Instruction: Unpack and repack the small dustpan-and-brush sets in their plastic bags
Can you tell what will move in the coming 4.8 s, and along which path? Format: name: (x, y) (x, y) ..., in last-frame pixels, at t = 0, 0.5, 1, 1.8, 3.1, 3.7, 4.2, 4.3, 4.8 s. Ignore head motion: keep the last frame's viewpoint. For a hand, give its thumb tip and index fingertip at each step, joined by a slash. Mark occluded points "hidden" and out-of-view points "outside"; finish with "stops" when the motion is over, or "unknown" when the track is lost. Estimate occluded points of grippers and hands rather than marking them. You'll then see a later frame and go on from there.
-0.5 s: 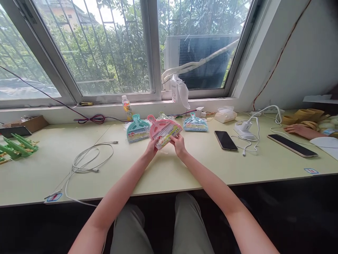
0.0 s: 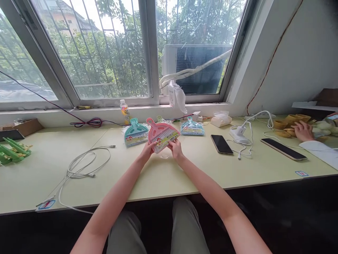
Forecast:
bagged pink dustpan-and-brush set: (162, 134) (163, 135) (163, 136) (161, 136) (163, 133) (161, 133) (155, 137) (159, 137) (159, 141)
left hand: (159, 140)/(159, 138) (162, 142)/(161, 138) (160, 143)/(160, 139) (159, 143)/(159, 140) (162, 143)/(160, 136) (158, 143)/(158, 137) (148, 143)/(150, 139) (152, 144)/(154, 145) (155, 145)/(156, 145)
right hand: (168, 140)/(171, 137) (168, 140)/(171, 137) (169, 141)/(171, 139) (166, 144)/(169, 139) (166, 141)/(169, 135) (169, 136)/(169, 135) (171, 136)/(169, 137) (172, 134)/(172, 136) (171, 139)/(169, 135)

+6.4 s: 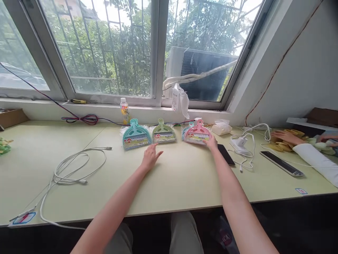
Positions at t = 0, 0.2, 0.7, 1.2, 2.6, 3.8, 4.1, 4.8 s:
green dustpan: (163, 131) (163, 131) (163, 131) (165, 136) (142, 128) (145, 136) (147, 136) (153, 135)
green hand brush with grey bristles: (164, 133) (164, 133) (164, 133) (167, 138) (145, 132) (148, 137) (150, 139) (154, 140)
colorful paper label card: (165, 138) (165, 138) (165, 138) (168, 144) (145, 138) (151, 150) (158, 148) (203, 158)
clear plastic bag: (163, 132) (163, 132) (163, 132) (165, 136) (143, 129) (146, 136) (151, 138) (165, 138)
bagged green dustpan-and-brush set: hidden hidden hidden (163, 140) hidden (171, 136) stops
left hand: (161, 151)/(159, 145) (159, 154)/(158, 146) (154, 151)/(156, 141) (154, 144)/(151, 139) (133, 134)/(125, 130) (132, 137)/(137, 135) (131, 137)/(138, 133) (137, 135)/(142, 129)
right hand: (201, 139)/(208, 134) (200, 136)/(206, 133) (172, 138)/(174, 134) (178, 132)/(177, 130) unknown

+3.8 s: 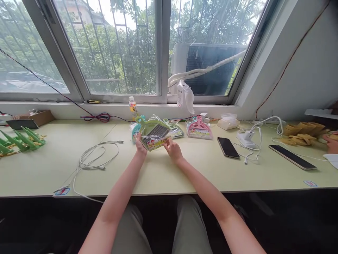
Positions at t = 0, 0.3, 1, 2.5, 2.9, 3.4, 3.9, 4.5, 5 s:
green dustpan: (152, 130) (154, 131) (159, 129) (171, 130) (171, 132) (167, 133) (169, 139) (170, 143) (164, 149)
green hand brush with grey bristles: (155, 131) (157, 133) (161, 134) (173, 135) (174, 135) (169, 136) (169, 145) (172, 147) (192, 141)
colorful paper label card: (158, 143) (164, 141) (206, 150) stops
clear plastic bag: (153, 128) (157, 130) (168, 128) (128, 134) (132, 142) stops
left hand: (141, 131)/(145, 130) (140, 131)/(146, 127) (145, 128)/(149, 123) (121, 141)/(125, 137) (129, 134)/(136, 128) (157, 133)/(163, 132) (165, 139)/(162, 133) (166, 139)/(168, 134) (152, 138)/(155, 139)
right hand: (163, 143)/(164, 144) (167, 138)/(169, 139) (169, 136)/(170, 137) (180, 134)/(184, 136) (180, 135)/(184, 137) (175, 135)/(179, 136) (172, 136)/(173, 132) (171, 139)/(174, 140) (186, 132)/(189, 136)

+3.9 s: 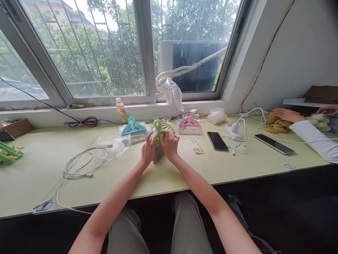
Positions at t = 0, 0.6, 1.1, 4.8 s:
green dustpan: (161, 139) (162, 143) (155, 149) (157, 155)
green hand brush with grey bristles: (160, 145) (163, 146) (181, 139) (189, 155)
left hand: (155, 139)/(152, 133) (156, 139)/(158, 134) (143, 140)/(147, 140) unknown
right hand: (162, 135)/(163, 132) (162, 139)/(164, 139) (175, 131)/(179, 134) unknown

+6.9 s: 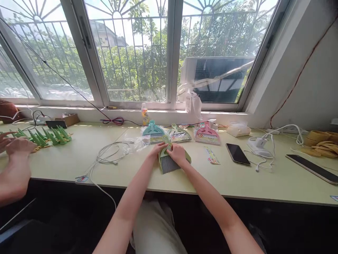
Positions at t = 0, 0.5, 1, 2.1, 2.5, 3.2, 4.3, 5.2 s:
green dustpan: (172, 158) (172, 156) (171, 159) (170, 141) (169, 141) (168, 140) (171, 141) (177, 138)
green hand brush with grey bristles: (171, 160) (173, 158) (171, 160) (171, 145) (170, 144) (169, 142) (172, 143) (179, 140)
colorful paper label card: (212, 156) (212, 156) (212, 156) (194, 153) (194, 155) (186, 137) (173, 142) (181, 140)
clear plastic bag: (136, 145) (136, 145) (136, 145) (136, 145) (136, 145) (136, 145) (136, 145) (146, 138)
left hand: (170, 144)/(169, 144) (171, 144)/(170, 142) (172, 146)/(171, 145) (167, 143)/(165, 141) (165, 141)/(163, 141) (166, 142)/(163, 138) (166, 140)/(165, 139) (153, 142)/(151, 138)
right hand: (169, 148)/(171, 150) (170, 144)/(173, 141) (169, 148)/(173, 151) (189, 151)/(190, 147) (189, 151)/(189, 143) (180, 138)/(183, 134) (176, 143)/(177, 144) (182, 141)/(183, 142)

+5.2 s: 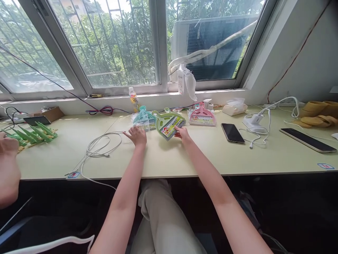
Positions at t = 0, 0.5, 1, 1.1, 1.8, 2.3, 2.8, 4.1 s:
green dustpan: (168, 124) (160, 133) (159, 133) (160, 131) (157, 130) (165, 123) (166, 121) (164, 125)
green hand brush with grey bristles: (171, 126) (162, 134) (161, 134) (162, 131) (160, 131) (167, 125) (169, 124) (166, 127)
colorful paper label card: (172, 126) (164, 134) (163, 133) (164, 132) (162, 132) (169, 127) (172, 125) (167, 129)
clear plastic bag: (136, 127) (138, 123) (142, 119) (144, 116) (149, 119) (161, 116) (164, 115) (161, 119)
left hand: (144, 131)/(142, 127) (138, 132)/(142, 130) (137, 128)/(141, 126) (140, 128)/(145, 127) (145, 123)/(148, 123) (160, 133)/(163, 130) (165, 135)/(170, 135) (159, 130)/(159, 131)
right hand: (174, 127)/(175, 128) (165, 133)/(166, 133) (165, 133)/(166, 134) (165, 131)/(167, 132) (162, 131)/(163, 132) (168, 127)/(170, 128) (170, 125)/(171, 126) (165, 130)/(167, 129)

